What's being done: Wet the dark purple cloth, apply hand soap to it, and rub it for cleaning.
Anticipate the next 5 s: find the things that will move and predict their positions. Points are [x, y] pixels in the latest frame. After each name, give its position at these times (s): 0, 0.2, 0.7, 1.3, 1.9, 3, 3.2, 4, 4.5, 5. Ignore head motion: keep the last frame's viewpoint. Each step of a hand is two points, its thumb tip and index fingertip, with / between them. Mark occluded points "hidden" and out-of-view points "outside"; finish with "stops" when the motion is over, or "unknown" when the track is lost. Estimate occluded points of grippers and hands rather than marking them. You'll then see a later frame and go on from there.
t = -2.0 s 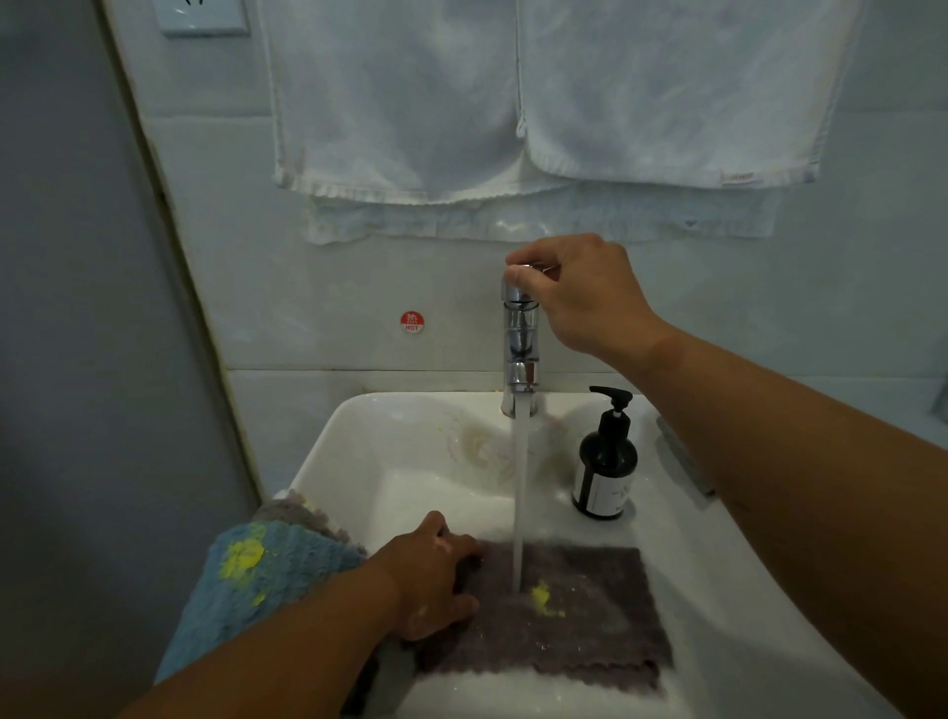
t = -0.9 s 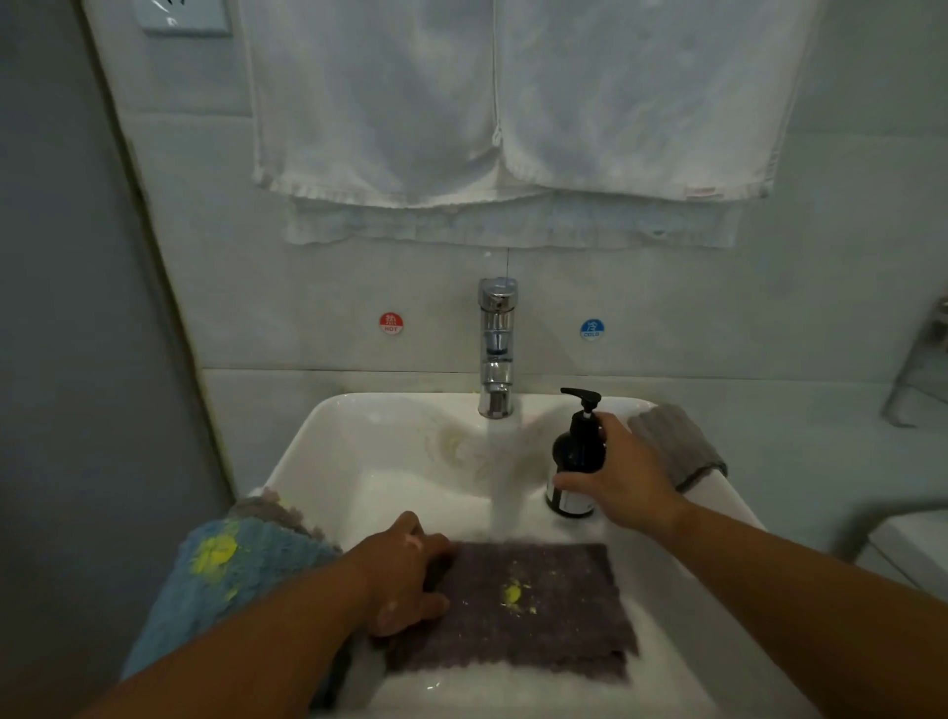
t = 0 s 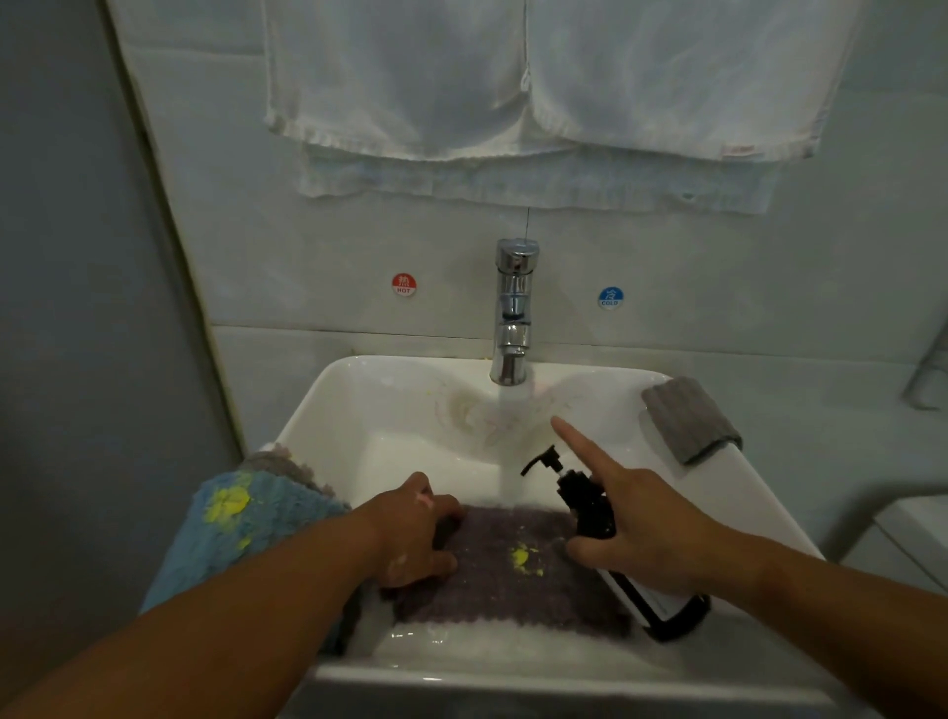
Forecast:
dark purple cloth: [512, 568] [512, 568] [512, 568] [512, 568] [512, 568] [511, 582] [512, 559] [532, 424] [507, 420] [527, 436]
black pump soap bottle: [630, 557] [634, 567] [628, 573] [585, 430] [582, 433] [608, 420] stops
left hand: [458, 561]/[463, 506] [459, 560]/[464, 507] [459, 560]/[464, 507] [460, 560]/[464, 506] [461, 560]/[466, 507] [452, 560]/[452, 536] [458, 530]/[455, 531] [516, 387]/[529, 397] [495, 390]/[497, 396] [510, 403]/[524, 420]
right hand: [566, 539]/[553, 416] [573, 559]/[523, 460] [575, 580]/[523, 488] [538, 428]/[564, 373] [539, 440]/[573, 395] [577, 564]/[592, 567] [565, 532]/[569, 533] [549, 376]/[531, 391] [512, 407]/[502, 427] [535, 380]/[522, 405]

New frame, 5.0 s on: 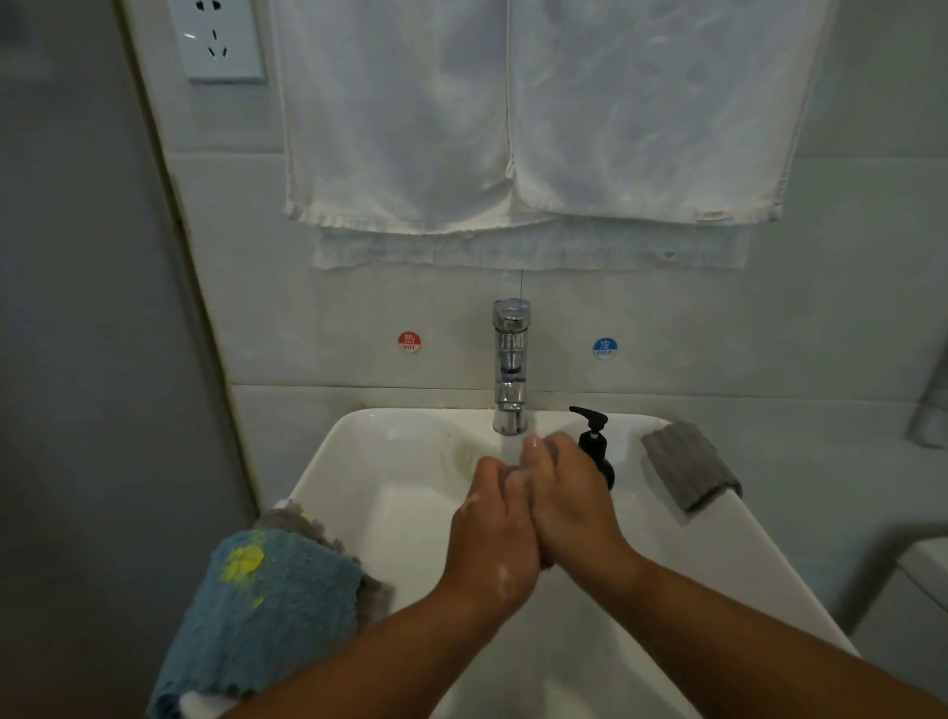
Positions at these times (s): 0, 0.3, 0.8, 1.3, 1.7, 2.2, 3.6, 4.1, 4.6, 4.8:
dark purple cloth: [524, 489] [509, 484] [527, 496] [507, 489] [507, 475] [530, 483] [511, 503] [536, 507] [528, 495] [515, 484]
left hand: [507, 458]/[522, 474] [503, 467]/[507, 476] [515, 468]/[528, 485] [493, 452]/[507, 468] [494, 446]/[507, 456] [515, 458]/[531, 468] [478, 461]/[491, 473] [522, 485]/[536, 507] [511, 455]/[525, 474] [493, 460]/[509, 477]
right hand: [531, 434]/[520, 458] [513, 453]/[505, 475] [529, 465]/[517, 493] [509, 479]/[503, 504] [509, 460]/[500, 482] [542, 430]/[530, 451] [507, 490]/[499, 506] [545, 453]/[534, 469] [530, 485]/[518, 514] [516, 454]/[509, 468]

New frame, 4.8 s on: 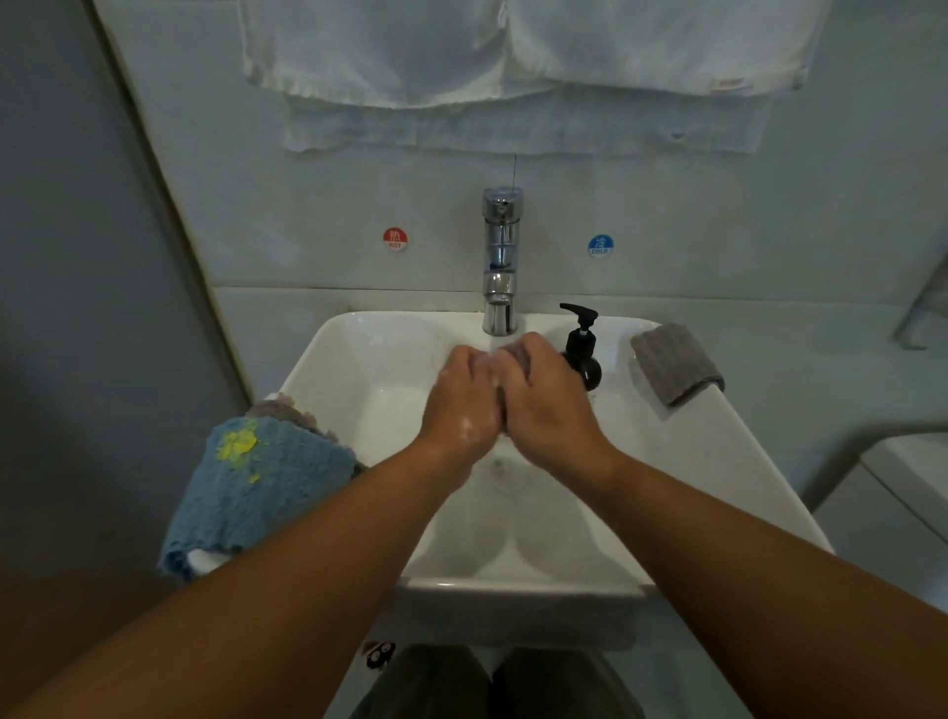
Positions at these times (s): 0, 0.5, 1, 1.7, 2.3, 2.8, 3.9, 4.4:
dark purple cloth: [502, 375] [520, 395] [503, 401] [519, 389] [516, 384] [499, 403] [513, 414] [506, 399]
left hand: [481, 352]/[497, 369] [509, 368]/[519, 387] [480, 350]/[493, 366] [501, 347]/[513, 365] [502, 355]/[515, 376] [430, 393]/[438, 370] [484, 398]/[506, 367] [483, 361]/[489, 353]
right hand: [503, 344]/[497, 359] [528, 357]/[515, 378] [501, 371]/[491, 399] [526, 353]/[513, 372] [523, 340]/[515, 352] [555, 371]/[535, 359] [500, 379]/[518, 372] [523, 361]/[512, 361]

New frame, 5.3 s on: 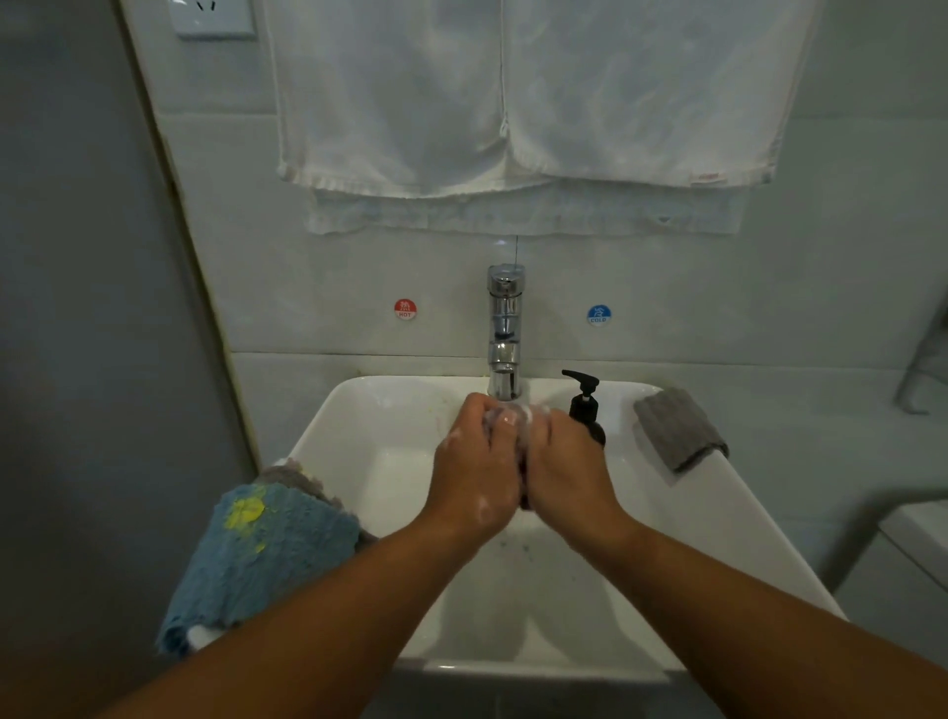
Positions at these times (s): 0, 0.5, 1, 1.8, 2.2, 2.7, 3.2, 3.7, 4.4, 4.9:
dark purple cloth: [518, 442] [503, 444] [520, 444] [522, 446] [515, 454] [502, 458] [516, 471] [505, 463] [508, 461] [504, 455]
left hand: [496, 397]/[506, 408] [473, 393]/[485, 404] [506, 414]/[517, 420] [507, 419]/[521, 416] [502, 424]/[512, 421] [482, 451]/[494, 435] [511, 463]/[515, 453] [484, 440]/[495, 422] stops
right hand: [531, 403]/[512, 437] [509, 421]/[497, 441] [528, 402]/[516, 410] [533, 412]/[519, 426] [523, 424]/[511, 432] [511, 459]/[504, 448] [529, 455]/[516, 456] [509, 459]/[500, 463] [516, 461]/[506, 457] [508, 453]/[498, 439]

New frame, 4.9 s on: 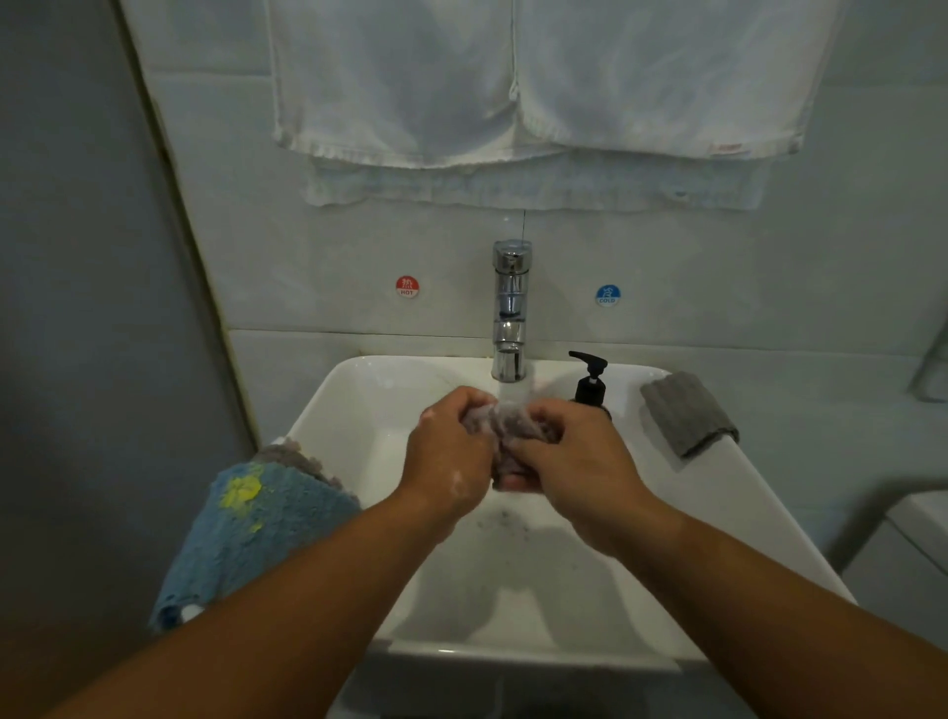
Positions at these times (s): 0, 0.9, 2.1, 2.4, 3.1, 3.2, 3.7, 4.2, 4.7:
dark purple cloth: [508, 437] [527, 441] [523, 440] [511, 447] [526, 446] [519, 448] [514, 442] [527, 432] [521, 427]
left hand: [485, 424]/[498, 407] [525, 444]/[525, 426] [514, 441]/[515, 423] [490, 436]/[503, 415] [517, 423]/[517, 402] [496, 410]/[498, 393] [474, 406]/[470, 400] [525, 444]/[507, 378] [506, 438]/[504, 406]
right hand: [512, 436]/[502, 421] [545, 439]/[527, 428] [541, 424]/[528, 419] [521, 437]/[510, 435] [536, 439]/[523, 437] [526, 437]/[521, 433] [548, 418]/[539, 407] [518, 411]/[518, 423] [534, 426]/[533, 411]

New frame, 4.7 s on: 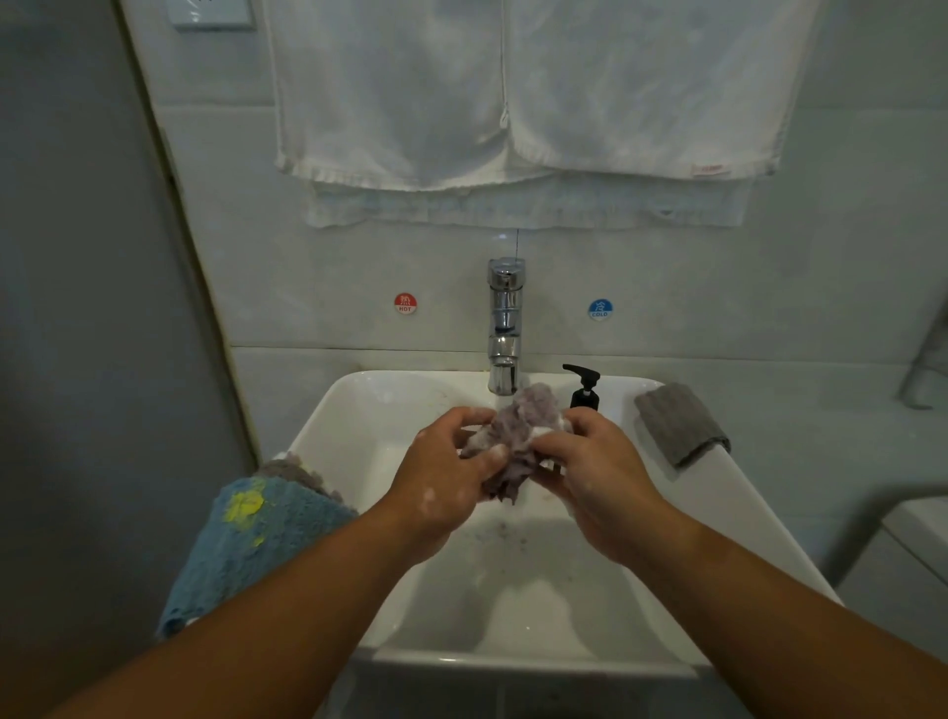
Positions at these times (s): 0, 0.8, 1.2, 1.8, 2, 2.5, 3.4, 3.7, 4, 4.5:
dark purple cloth: [517, 439] [527, 443] [529, 455] [514, 459] [530, 460] [521, 459] [516, 463] [528, 465] [531, 458] [530, 456]
left hand: [503, 450]/[500, 418] [522, 442]/[519, 425] [520, 448]/[521, 436] [489, 442]/[496, 436] [518, 450]/[516, 442] [503, 437]/[508, 421] [487, 436]/[491, 422] [522, 441]/[518, 434] [510, 454]/[508, 445] [513, 436]/[513, 430]
right hand: [529, 438]/[529, 424] [544, 440]/[527, 409] [533, 442]/[526, 435] [519, 455]/[508, 443] [539, 450]/[525, 445] [522, 464]/[516, 461] [514, 470]/[509, 450] [540, 465]/[527, 454] [546, 451]/[530, 435] [555, 450]/[532, 434]

